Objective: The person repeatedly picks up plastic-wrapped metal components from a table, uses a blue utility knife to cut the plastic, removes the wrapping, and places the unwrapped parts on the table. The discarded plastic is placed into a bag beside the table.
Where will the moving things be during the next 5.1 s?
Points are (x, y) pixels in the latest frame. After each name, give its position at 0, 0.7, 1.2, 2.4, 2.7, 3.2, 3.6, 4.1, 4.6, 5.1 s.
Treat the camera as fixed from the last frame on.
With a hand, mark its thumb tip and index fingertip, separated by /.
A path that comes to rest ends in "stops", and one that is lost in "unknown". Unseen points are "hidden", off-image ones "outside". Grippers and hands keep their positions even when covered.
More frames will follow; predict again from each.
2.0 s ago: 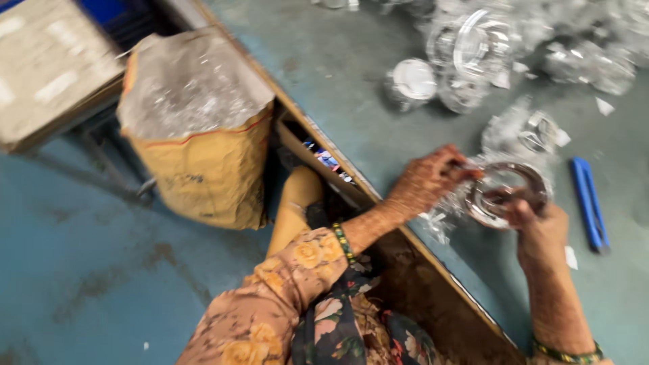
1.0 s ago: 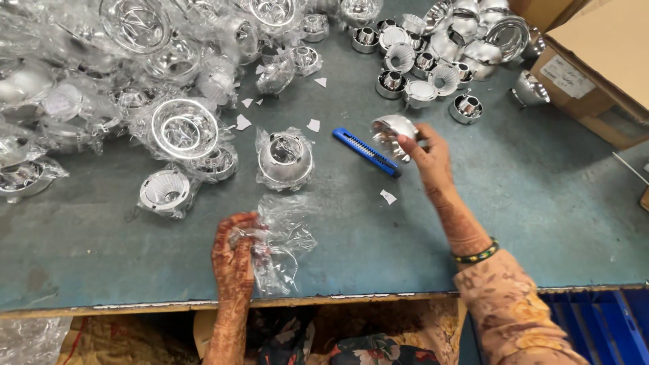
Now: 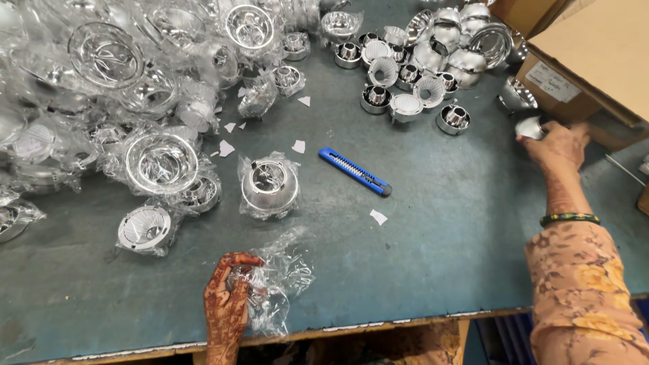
chrome reflector cup: (530, 130) (487, 123) (483, 129) hidden hidden hidden hidden hidden hidden hidden
chrome reflector cup: (270, 185) (270, 185) (270, 185) (270, 185) (265, 182) (300, 151) (316, 169) (324, 223) (307, 247) (294, 239)
crumpled clear plastic wrap: (274, 282) (275, 284) (279, 275) (296, 263) (299, 244) (312, 236) (307, 256) (307, 283) (301, 297) (289, 305)
faceted chrome reflector cup: (517, 95) (517, 95) (506, 63) hidden hidden hidden hidden hidden hidden hidden
left hand: (247, 275)/(253, 261) (246, 276)/(256, 262) (248, 274)/(257, 262) (291, 250)/(271, 255) (290, 240)/(283, 232) (303, 228)/(313, 208) (291, 218)/(276, 187) (311, 229)/(294, 206) (296, 241)/(280, 223) (298, 252)/(267, 231)
right hand: (511, 135)/(540, 120) (478, 121)/(497, 108) (479, 90)/(483, 84) unknown

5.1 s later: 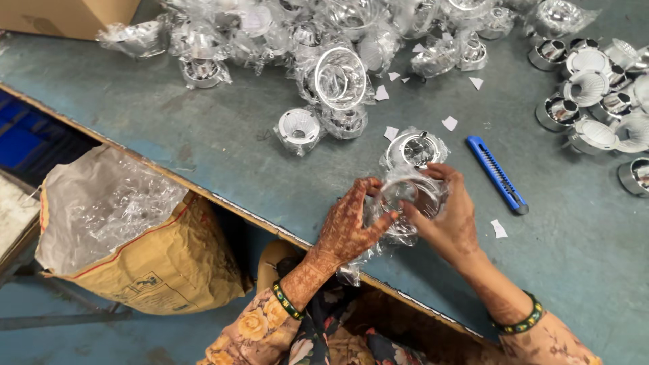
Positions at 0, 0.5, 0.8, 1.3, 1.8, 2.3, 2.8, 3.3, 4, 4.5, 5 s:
chrome reflector cup: (410, 203) (412, 197) (415, 187) (422, 199) (410, 192) (397, 187) (402, 193) (406, 199) (407, 234) (419, 224) (412, 213)
crumpled clear plastic wrap: (363, 255) (364, 265) (370, 256) (367, 263) (378, 249) (377, 240) (374, 243) (377, 246) (354, 266) (377, 260) (372, 259)
left hand: (394, 217)/(377, 184) (409, 222)/(391, 185) (414, 216)/(393, 177) (420, 230)/(411, 190) (407, 207)/(389, 174) (383, 187)/(372, 167) (381, 187)/(379, 167) (380, 188)/(379, 172) (386, 219)/(395, 203) (405, 215)/(411, 196) (401, 207)/(400, 182)
right hand: (407, 206)/(431, 165) (429, 206)/(434, 171) (427, 193)/(446, 157) (418, 183)/(440, 155) (437, 200)/(428, 169) (436, 202)/(434, 169) (453, 188)/(455, 186) (445, 180)/(448, 179) (432, 194)/(431, 188) (431, 191)/(441, 181) (442, 205)/(430, 189)

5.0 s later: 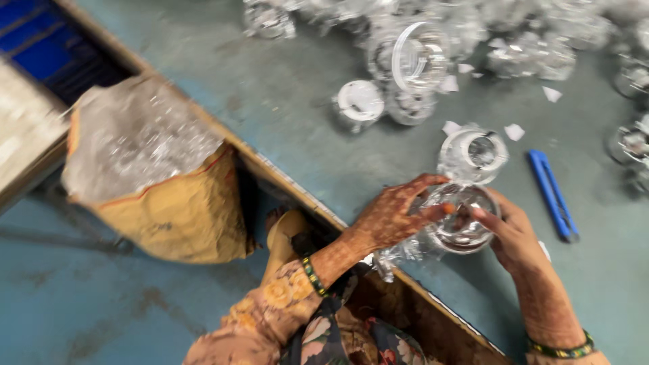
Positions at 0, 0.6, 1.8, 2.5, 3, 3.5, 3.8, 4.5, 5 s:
chrome reflector cup: (459, 217) (485, 236) outside outside outside hidden hidden hidden hidden
chrome reflector cup: (473, 155) (473, 155) (473, 155) (473, 155) (474, 151) (563, 164) (484, 191) (448, 186) (448, 190)
crumpled clear plastic wrap: (399, 253) (378, 253) (390, 227) (383, 230) (399, 219) (426, 220) (426, 234) (410, 239) (408, 239)
left hand: (442, 208)/(444, 182) (397, 242)/(410, 192) (393, 215)/(372, 209) (400, 212)/(380, 199) (414, 198)/(394, 181) (448, 204)/(433, 179) (456, 204)/(444, 174) (439, 204)/(429, 168) (430, 197)/(430, 155)
right hand: (478, 214)/(466, 195) (481, 221)/(458, 216) outside outside (463, 188)/(488, 148) (593, 158)/(571, 144) (547, 166)/(505, 157) (458, 173)/(469, 154) (464, 169)/(468, 153)

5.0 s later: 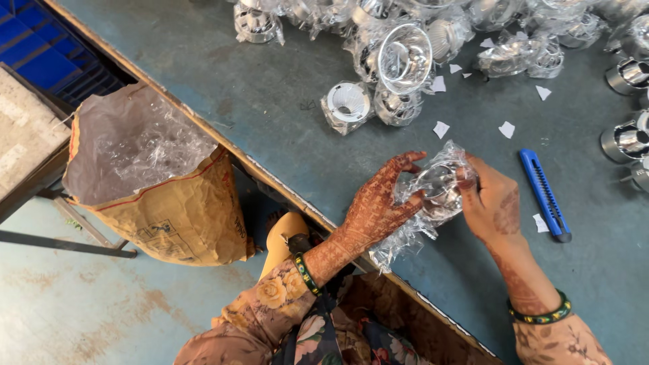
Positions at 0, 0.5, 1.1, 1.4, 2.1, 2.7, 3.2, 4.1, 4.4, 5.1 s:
chrome reflector cup: (436, 190) (434, 196) (435, 204) (433, 199) (439, 179) (446, 187) (411, 138) (428, 203) (435, 176) (431, 181)
crumpled clear plastic wrap: (400, 239) (394, 243) (391, 244) (393, 242) (408, 231) (414, 232) (396, 200) (369, 242) (393, 232) (386, 234)
left hand: (421, 197)/(420, 155) (424, 201)/(419, 168) (419, 190)/(420, 176) (416, 188)/(414, 172) (427, 177)/(419, 159) (425, 170)/(422, 159) (404, 144)/(396, 132) (407, 192)/(409, 174) (409, 170)/(398, 161) (407, 177)/(404, 165)
right hand: (455, 169)/(460, 153) (434, 193)/(466, 165) (447, 190)/(454, 181) (455, 189)/(459, 167) (436, 210)/(442, 194) (464, 247)/(456, 236) (513, 262)/(494, 251) (441, 187)/(441, 171) (487, 185)/(502, 158) (493, 171)/(495, 173)

